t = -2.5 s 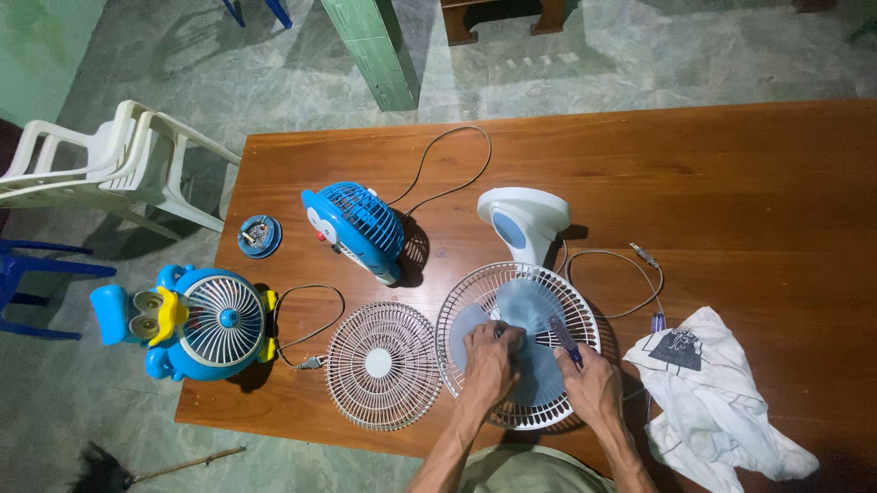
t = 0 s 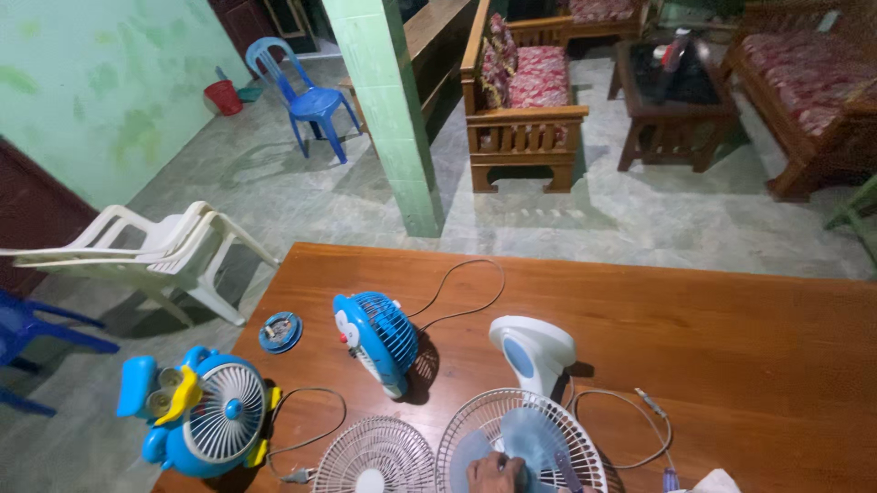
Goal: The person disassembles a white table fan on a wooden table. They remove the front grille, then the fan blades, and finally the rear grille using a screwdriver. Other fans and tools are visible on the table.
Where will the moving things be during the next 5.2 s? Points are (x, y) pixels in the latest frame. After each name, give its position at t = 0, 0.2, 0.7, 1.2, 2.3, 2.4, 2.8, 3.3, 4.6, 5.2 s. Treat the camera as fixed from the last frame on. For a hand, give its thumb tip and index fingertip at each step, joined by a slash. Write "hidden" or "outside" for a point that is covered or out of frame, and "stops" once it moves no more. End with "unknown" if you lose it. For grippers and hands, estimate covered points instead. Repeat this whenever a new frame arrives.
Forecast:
translucent blue fan blade: (521, 459) (525, 459) (526, 467) (527, 468) (534, 471) stops
purple-handled screwdriver: (570, 474) (581, 481) (581, 478) (578, 478) (584, 483) stops
left hand: (525, 464)/(520, 445) (532, 480)/(511, 458) (538, 476)/(516, 461) (536, 474)/(517, 457) outside/(536, 465) (536, 489)/(531, 451) outside/(534, 457) (535, 479)/(520, 447) (532, 483)/(524, 451) (545, 479)/(521, 461)
right hand: (564, 463)/(573, 470) (563, 456)/(572, 464) (571, 486)/outside (568, 484)/outside (573, 490)/outside stops

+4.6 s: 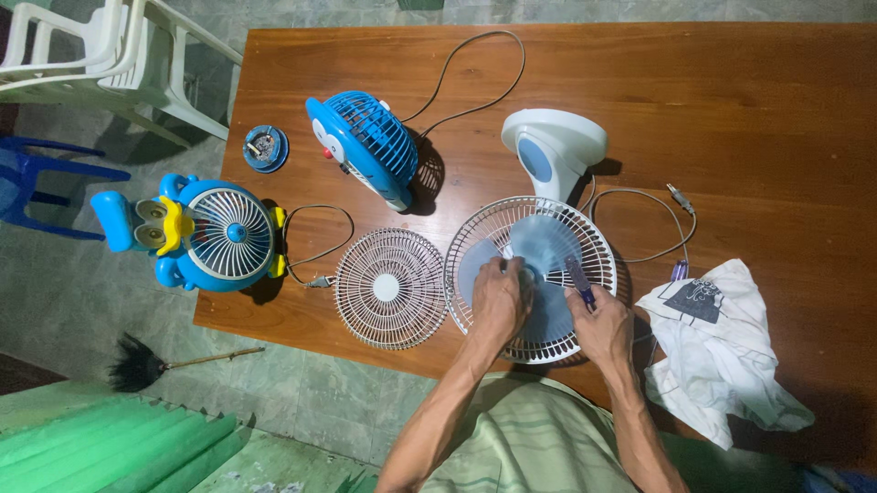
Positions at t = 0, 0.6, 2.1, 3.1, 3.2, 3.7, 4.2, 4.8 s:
left hand: (524, 288)/(517, 260) (537, 283)/(513, 270) (531, 302)/(535, 269) (528, 302)/(527, 266) (530, 297)/(524, 259) (534, 286)/(512, 271) (534, 285)/(510, 273) (525, 281)/(528, 266)

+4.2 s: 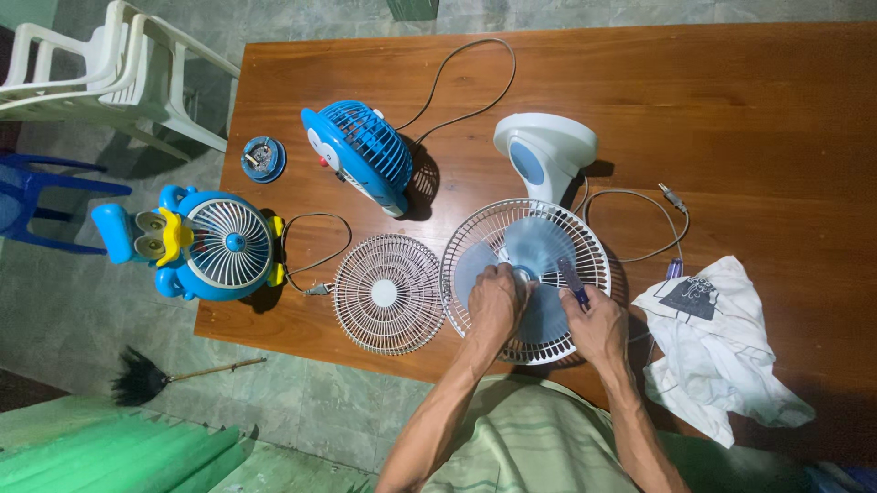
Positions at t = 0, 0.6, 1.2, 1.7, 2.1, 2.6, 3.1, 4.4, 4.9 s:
translucent blue fan blade: (523, 278) (522, 280) (522, 280) (516, 277) (514, 275) (503, 280) (487, 284) (489, 283) (501, 288)
small white blade cap: hidden hidden hidden (477, 274) (453, 291) (420, 295) (415, 261) (420, 241) (436, 245)
purple-handled screwdriver: (574, 283) (573, 285) (572, 285) (570, 282) (572, 282) (547, 297) (507, 300) (528, 328) (572, 307)
left hand: (532, 285)/(509, 275) (524, 282)/(526, 267) (519, 300)/(522, 269) (486, 284)/(471, 263) (462, 298)/(442, 282) (419, 301)/(400, 291) (405, 261)/(393, 252) (407, 243)/(400, 232) (477, 317)/(470, 303)
right hand: (564, 291)/(570, 297) (562, 293)/(567, 300) (563, 291)/(569, 303) (559, 292)/(568, 299) (560, 295)/(575, 283) (536, 313)/(547, 307) (490, 312)/(504, 309) (509, 327)/(517, 334) (550, 314)/(563, 309)

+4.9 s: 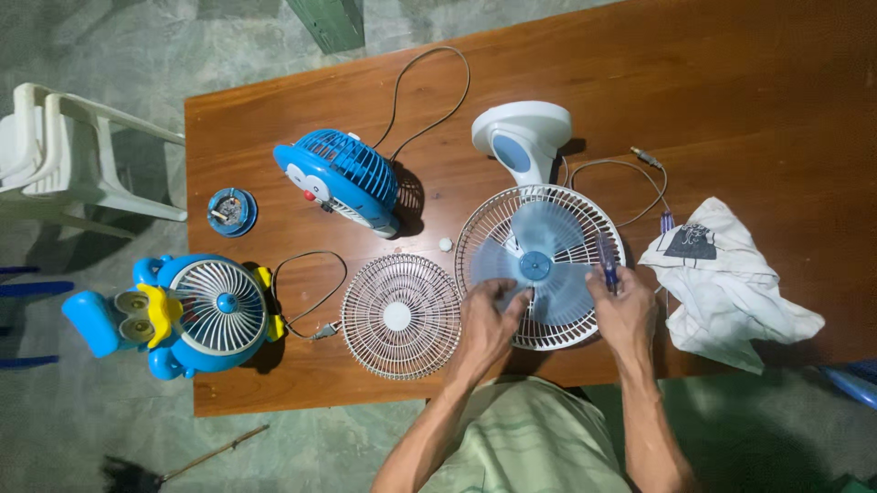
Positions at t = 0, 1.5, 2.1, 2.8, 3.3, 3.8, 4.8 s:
purple-handled screwdriver: (608, 267) (556, 247) (554, 238) (553, 238) (555, 238) (594, 227) (657, 234)
left hand: (526, 295)/(511, 286) (537, 293)/(512, 261) (545, 291)/(511, 260) (547, 290)/(517, 267) (546, 291)/(516, 275) (542, 275)/(518, 267) (532, 263)/(524, 266)
right hand: (590, 278)/(599, 273) (544, 273)/(559, 267) (543, 270)/(561, 261) (551, 267)/(561, 261) (552, 269)/(560, 261) (586, 244)/(590, 249) (635, 241)/(624, 243)

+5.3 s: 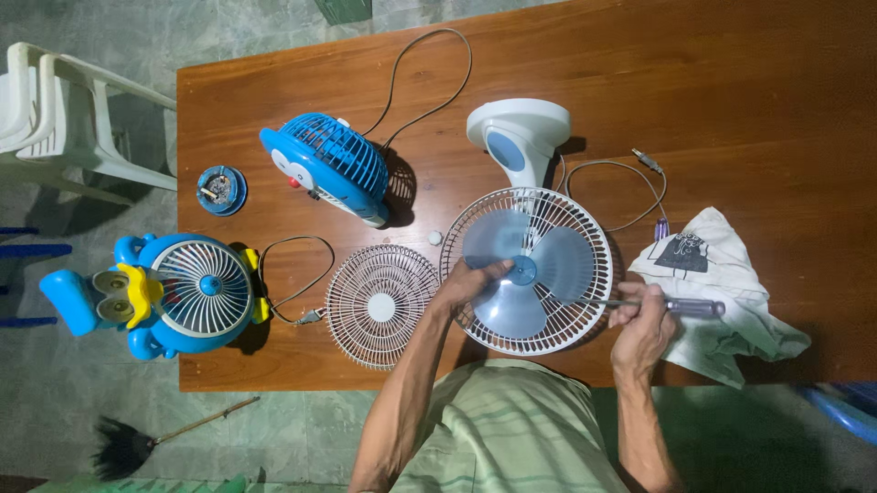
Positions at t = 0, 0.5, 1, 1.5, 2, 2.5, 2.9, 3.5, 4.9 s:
translucent blue fan blade: (521, 270) (518, 271) (516, 270) (510, 271) (506, 271) (510, 269) (511, 269) (510, 269) (395, 283)
purple-handled screwdriver: (671, 307) (659, 325) (634, 353) (607, 356) (587, 363) (581, 347) (566, 338) (571, 335) (494, 312)
left hand: (510, 265)/(508, 267) (505, 266)/(502, 281) (502, 268)/(502, 272) (497, 267)/(499, 270) (494, 268)/(497, 271) (506, 273)/(504, 274) (513, 284)/(501, 273) (513, 285)/(502, 275) (385, 302)/(390, 295)
right hand: (657, 289)/(626, 290) (637, 309)/(620, 304) (669, 361)/(621, 332) (614, 361)/(606, 346) (568, 357)/(574, 357) (558, 336)/(567, 337) (549, 332)/(556, 323) (558, 333)/(565, 325) (535, 313)/(529, 315)

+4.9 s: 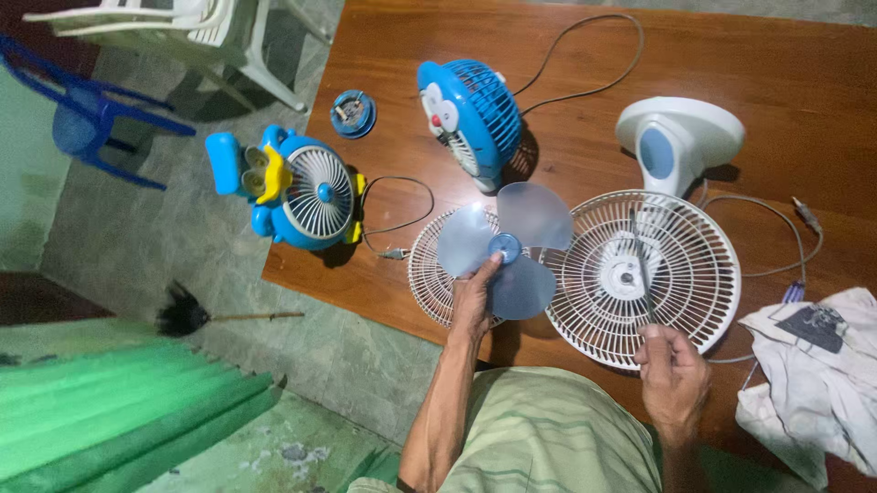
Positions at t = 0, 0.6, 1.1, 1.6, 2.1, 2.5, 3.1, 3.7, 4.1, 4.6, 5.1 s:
translucent blue fan blade: (504, 248) (467, 262) (466, 260) (473, 263) stops
purple-handled screwdriver: (651, 312) (575, 303) (636, 299) (749, 312) (838, 332) (785, 312) (792, 307) (781, 309) stops
purple screwdriver with red collar: (793, 293) (793, 293) (793, 293) (793, 293) (793, 293) (793, 293) (793, 293) (793, 293) (801, 305) outside outside
white cloth with dark print: (815, 386) (815, 386) (815, 386) (815, 386) (815, 386) (815, 386) (815, 386) outside outside stops
left hand: (497, 262)/(499, 257) (461, 271)/(463, 271) (458, 279)/(440, 280) (579, 284)/(573, 273) (656, 315)/(654, 303) (657, 315)/(655, 305) (660, 311)/(654, 302) (670, 315)/(671, 305) (648, 308)/(647, 301) (640, 299)/(635, 291) (618, 294)/(616, 281)
right hand: (653, 332)/(642, 332) (602, 327)/(596, 332) (632, 328)/(628, 331) (708, 337)/(714, 339) (748, 339)/(749, 345) (722, 329)/(724, 322) (730, 325)/(729, 321) (791, 347)/(810, 342) (768, 323)/(790, 323) (855, 334)/(872, 342) (832, 308)/(849, 308)

